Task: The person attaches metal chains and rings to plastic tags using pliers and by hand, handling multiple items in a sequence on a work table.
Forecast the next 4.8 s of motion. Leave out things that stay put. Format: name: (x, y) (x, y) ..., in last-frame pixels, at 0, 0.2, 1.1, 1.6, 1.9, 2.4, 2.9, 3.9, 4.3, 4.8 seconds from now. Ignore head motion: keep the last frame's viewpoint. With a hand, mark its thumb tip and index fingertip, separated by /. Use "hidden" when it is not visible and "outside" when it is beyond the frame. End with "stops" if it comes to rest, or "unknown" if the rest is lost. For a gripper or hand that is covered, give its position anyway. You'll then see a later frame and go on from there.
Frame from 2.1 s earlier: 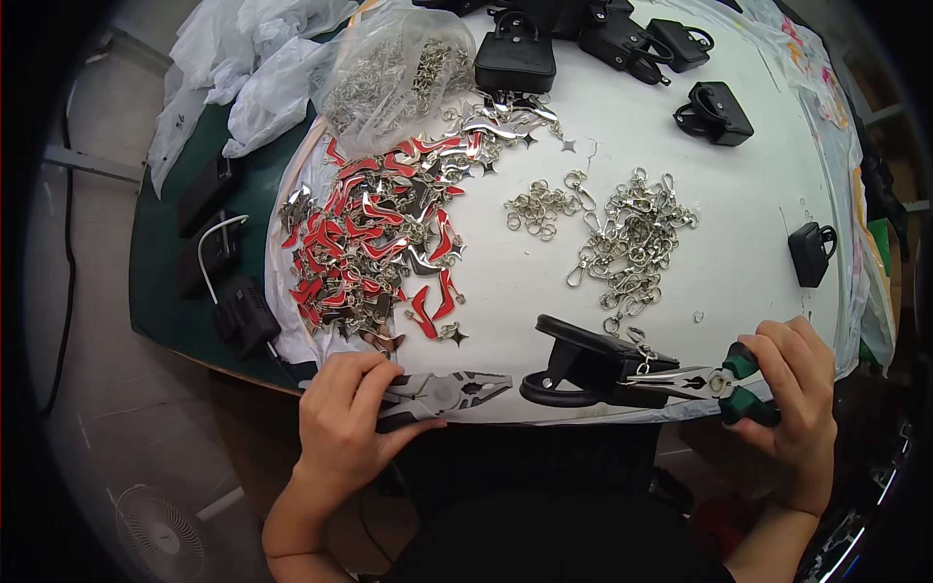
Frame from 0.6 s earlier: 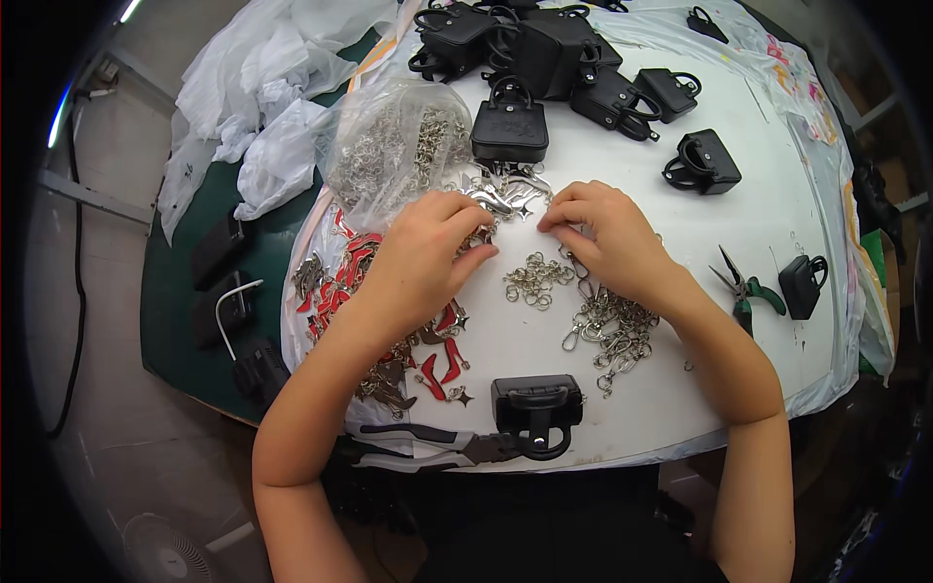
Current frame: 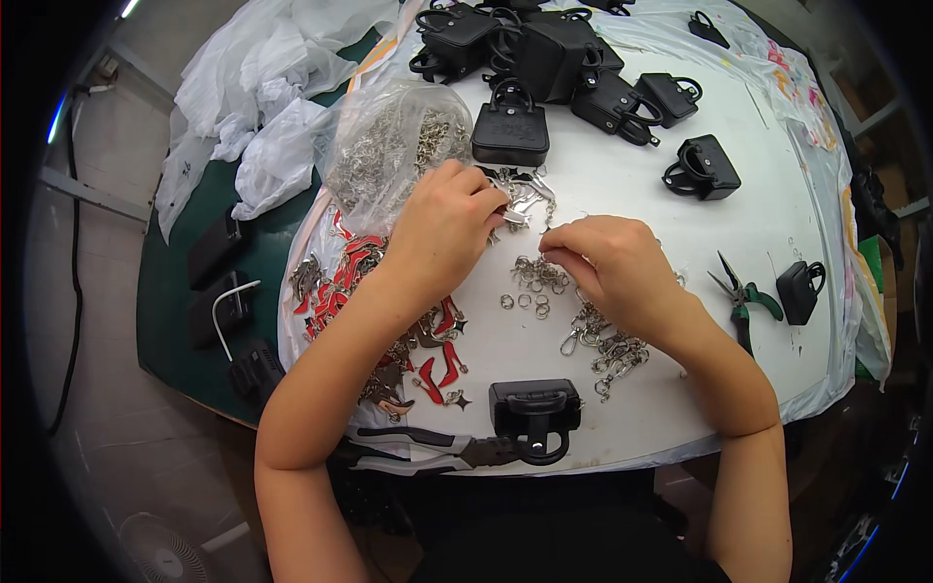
black miniature handbag: (534, 412) (534, 412) (534, 412) (534, 412) (534, 412) (542, 423) (534, 427) (542, 429) stops
red high-heel shoe charm: (510, 216) (494, 204) (498, 309) (487, 316) (488, 331) hidden hidden hidden hidden hidden
small silver jump ring: hidden (552, 248) (529, 291) (530, 295) (538, 293) hidden hidden (559, 395) stops
left hand: (496, 214)/(497, 195) (487, 208)/(485, 200) (494, 310)/(475, 311) (470, 315)/(453, 322) (483, 338)/(460, 329) (536, 481)/(536, 456) (522, 408)/(526, 379) (541, 412)/(529, 383) (546, 414)/(532, 397) (546, 418)/(529, 399)
right hand: (555, 255)/(554, 245) (568, 254)/(561, 247) (540, 282)/(531, 275) (540, 292)/(533, 282) (553, 292)/(532, 279) (539, 415)/(528, 408) (572, 449)/(564, 442) (562, 409)/(558, 388) (553, 411)/(559, 394) (556, 410)/(564, 392)

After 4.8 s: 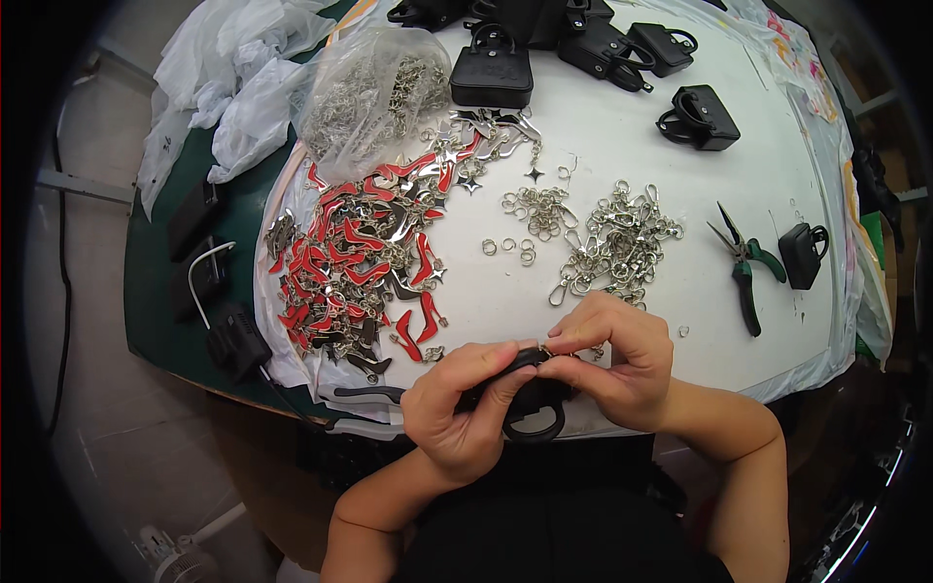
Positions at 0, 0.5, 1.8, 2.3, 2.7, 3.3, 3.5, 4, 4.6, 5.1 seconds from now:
grey-handled combination pliers: (379, 411) (379, 411) (379, 411) (379, 411) (379, 411) (379, 411) (379, 411) (379, 411) (444, 415) (441, 423)
black miniature handbag: (534, 391) (539, 399) (538, 401) (543, 405) (538, 403) (527, 384) (517, 363) (518, 363) (539, 373) (552, 389)
small silver jump ring: (544, 350) (536, 354) (537, 372) (543, 370) (549, 362) (544, 386) (545, 379) (554, 399) (581, 417) (587, 440)
left hand: (532, 375)/(513, 352) (527, 373)/(516, 358) (521, 374)/(506, 352) (526, 382)/(515, 361) (526, 375)/(516, 348) (524, 397)/(513, 373) (526, 399)/(531, 382) (532, 405)/(532, 395) (440, 440)/(412, 415) (427, 449)/(392, 430)
right hand: (544, 366)/(552, 345) (540, 380)/(545, 355) (542, 384)/(531, 356) (544, 382)/(551, 362) (550, 383)/(550, 358) (554, 408)/(549, 379) (553, 392)/(551, 375) (565, 428)/(566, 416) (590, 413)/(597, 405) (594, 435)/(599, 427)

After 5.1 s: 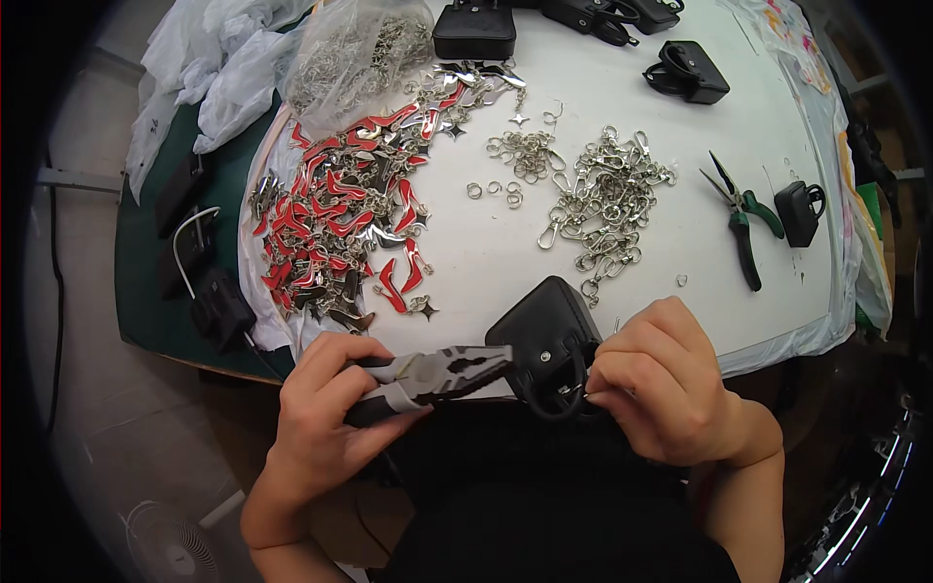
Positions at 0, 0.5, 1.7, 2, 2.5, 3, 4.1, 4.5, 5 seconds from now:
grey-handled combination pliers: (426, 379) (462, 398) (407, 376) (403, 374) (403, 371) (417, 367) (439, 355) stops
green-handled needle-nose pliers: (738, 203) (738, 203) (665, 367) (642, 374) (636, 371) (641, 362) (732, 260) (729, 208) (727, 201)
black miniature handbag: (544, 338) (538, 335) (500, 322) (490, 321) (482, 322) (499, 321) (544, 345) (554, 399) (507, 458)
red high-heel shoe charm: hidden (605, 328) (563, 335) (553, 328) (547, 320) (559, 318) (588, 382) (600, 412) (542, 507)
small silver jump ring: (585, 392) (571, 400) (521, 383) (515, 382) (519, 372) (526, 361) (543, 389) (551, 402) (494, 484)
left hand: (413, 412)/(375, 390) (416, 435)/(386, 398) (336, 390)/(348, 329) (335, 392)/(341, 335) (338, 388)/(341, 321) (353, 385)/(356, 326) (549, 353)/(553, 320) (511, 435)/(526, 375) (427, 500)/(476, 471)
right hand: (592, 388)/(597, 375) (581, 392)/(590, 377) (670, 409)/(685, 306) (658, 415)/(677, 314) (645, 431)/(663, 334) (650, 413)/(670, 321) (735, 300)/(738, 255) (728, 233)/(748, 197) (728, 230)/(750, 187)

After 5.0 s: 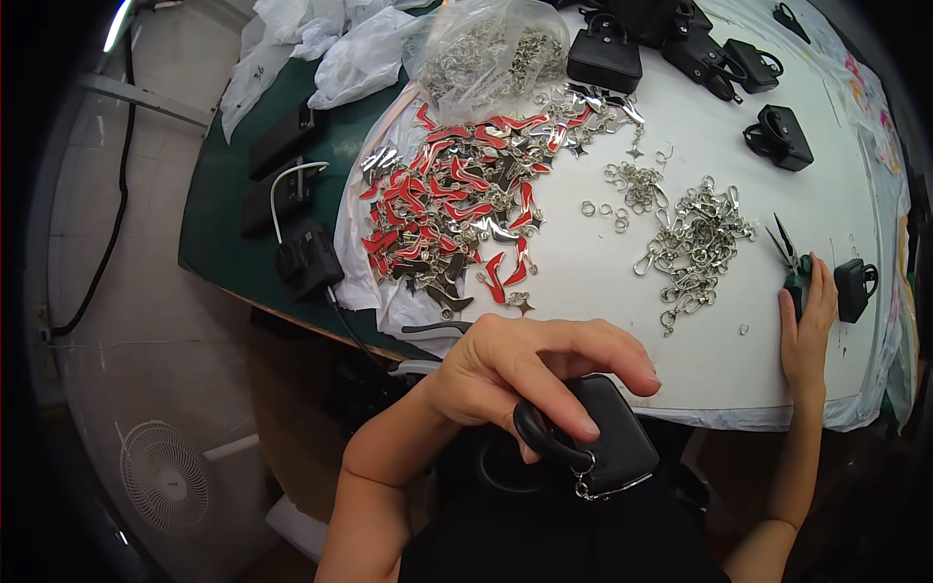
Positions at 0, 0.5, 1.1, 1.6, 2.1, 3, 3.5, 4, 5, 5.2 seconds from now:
black miniature handbag: (601, 440) (333, 447) hidden hidden hidden hidden hidden hidden hidden hidden
black miniature handbag: (780, 138) (780, 138) (780, 138) (780, 138) (780, 138) (780, 138) (780, 138) (780, 137) (662, 281) (640, 284)
red high-heel shoe charm: (620, 488) (368, 442) hidden hidden hidden hidden hidden hidden hidden hidden
silver swivel clasp: hidden hidden hidden hidden (705, 219) (723, 192) (733, 218) (786, 230) hidden hidden
small silver jump ring: hidden hidden (602, 211) (739, 236) (736, 245) (722, 240) (731, 238) (797, 211) (690, 327) (674, 320)
left hand: (517, 470)/(570, 448) (315, 451)/(342, 450) (443, 458)/(492, 390) (650, 168)/(649, 154) (696, 224)/(705, 203) (719, 183)/(722, 179) (733, 215)/(734, 207) (758, 141)/(762, 121) (657, 352)/(686, 246) (644, 349)/(668, 262)
right hand: (790, 293)/(816, 256) (756, 283)/(773, 236) (606, 212)/(609, 204) (743, 242)/(739, 234) (740, 252)/(740, 238) (732, 244)/(724, 234) (745, 240)/(730, 237) (796, 218)/(800, 216) (687, 343)/(704, 329) (669, 332)/(688, 321)

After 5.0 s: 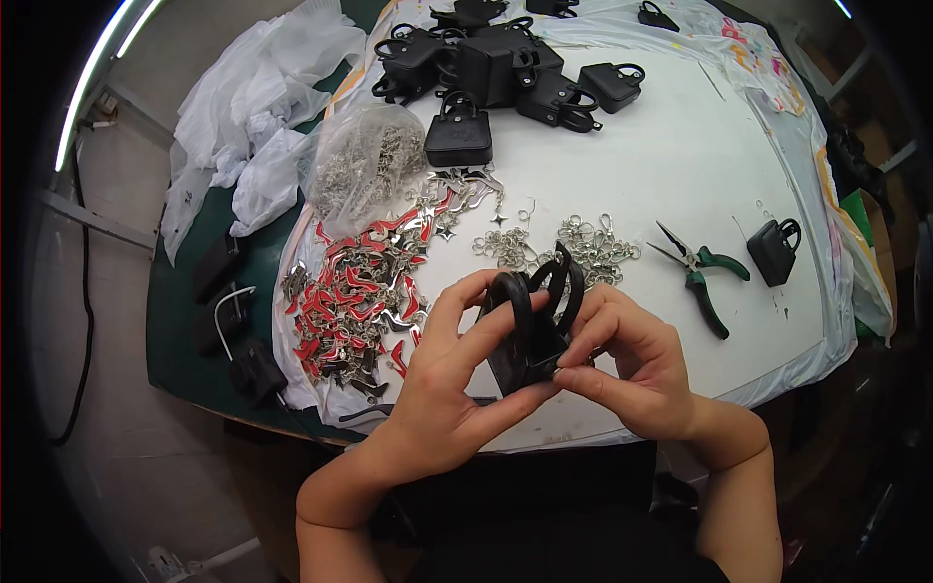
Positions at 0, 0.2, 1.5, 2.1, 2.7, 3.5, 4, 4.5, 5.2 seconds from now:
grey-handled combination pliers: (372, 418) (372, 418) (384, 419) (453, 428) (440, 415) (426, 416) (424, 418) (439, 432) (444, 425)
green-handled needle-nose pliers: (692, 262) (692, 262) (692, 262) (692, 262) (692, 262) (595, 417) (600, 416) (634, 413) (708, 271)
black miniature handbag: (528, 332) (508, 340) (529, 391) (522, 411) (533, 411) (512, 409) (510, 407) (577, 415) (504, 390)
silver swivel clasp: hidden hidden (554, 367) (546, 388) (532, 388) (515, 392) (517, 386) (574, 393) hidden
small silver jump ring: (555, 367) (542, 365) hidden (544, 424) (529, 418) (511, 424) (510, 419) (568, 419) hidden
left hand: (540, 394)/(536, 298) (532, 394)/(520, 318) (398, 460)/(359, 440) (412, 468)/(378, 427) (391, 438)/(361, 401) (415, 453)/(363, 380) (413, 442)/(353, 379) (429, 455)/(397, 412) (505, 415)/(494, 357)
right hand: (559, 381)/(568, 365) (544, 375)/(551, 362) (557, 403)/(559, 395) (550, 423)/(554, 415) (700, 298)/(720, 239) (632, 444)/(638, 369) (632, 454)/(633, 380) (661, 448)/(680, 369) (713, 302)/(728, 257)

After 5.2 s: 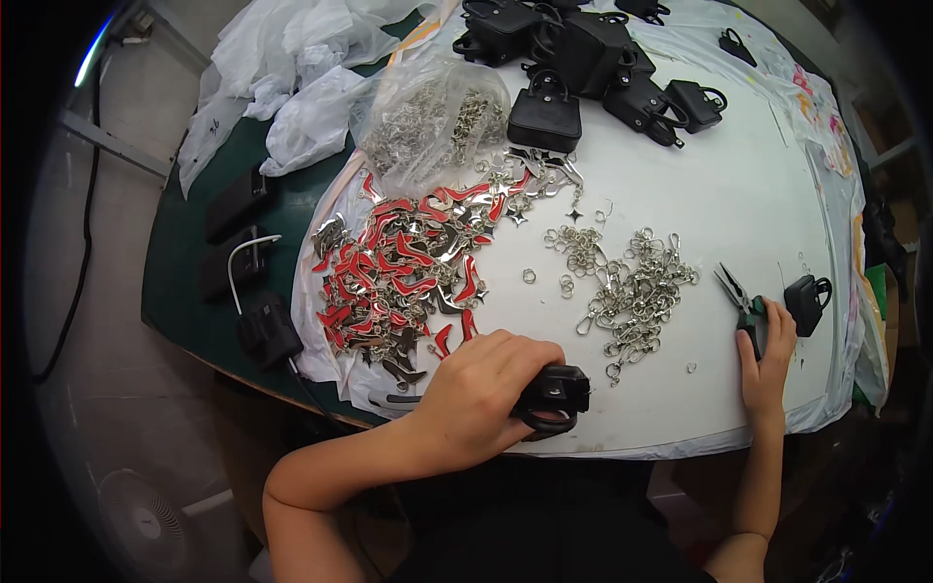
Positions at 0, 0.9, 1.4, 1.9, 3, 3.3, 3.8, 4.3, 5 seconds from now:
black miniature handbag: (554, 394) (544, 389) (544, 389) (544, 389) (544, 389) (549, 390) (555, 365) (556, 400) (563, 404)
red high-heel shoe charm: hidden (477, 185) (508, 207) (521, 234) (542, 270) (610, 332) (622, 360) (631, 381) hidden
small silver jump ring: (529, 275) (531, 279) (554, 256) hidden (573, 277) (649, 302) (606, 386) (582, 395) (577, 368)
left hand: (546, 418)/(553, 359) (496, 177)/(492, 182) (491, 182)/(506, 191) (505, 202)/(519, 208) (560, 280)/(558, 268) (538, 428)/(531, 393) (552, 413)/(537, 377) (553, 371)/(555, 348) (561, 384)/(556, 354)
right hand: (744, 338)/(766, 299) (537, 285)/(538, 276) (558, 264)/(556, 254) (591, 281)/(591, 274) (569, 285)/(581, 267) (656, 289)/(653, 273) (605, 378)/(609, 363) (587, 394)/(589, 387) (583, 381)/(580, 362)

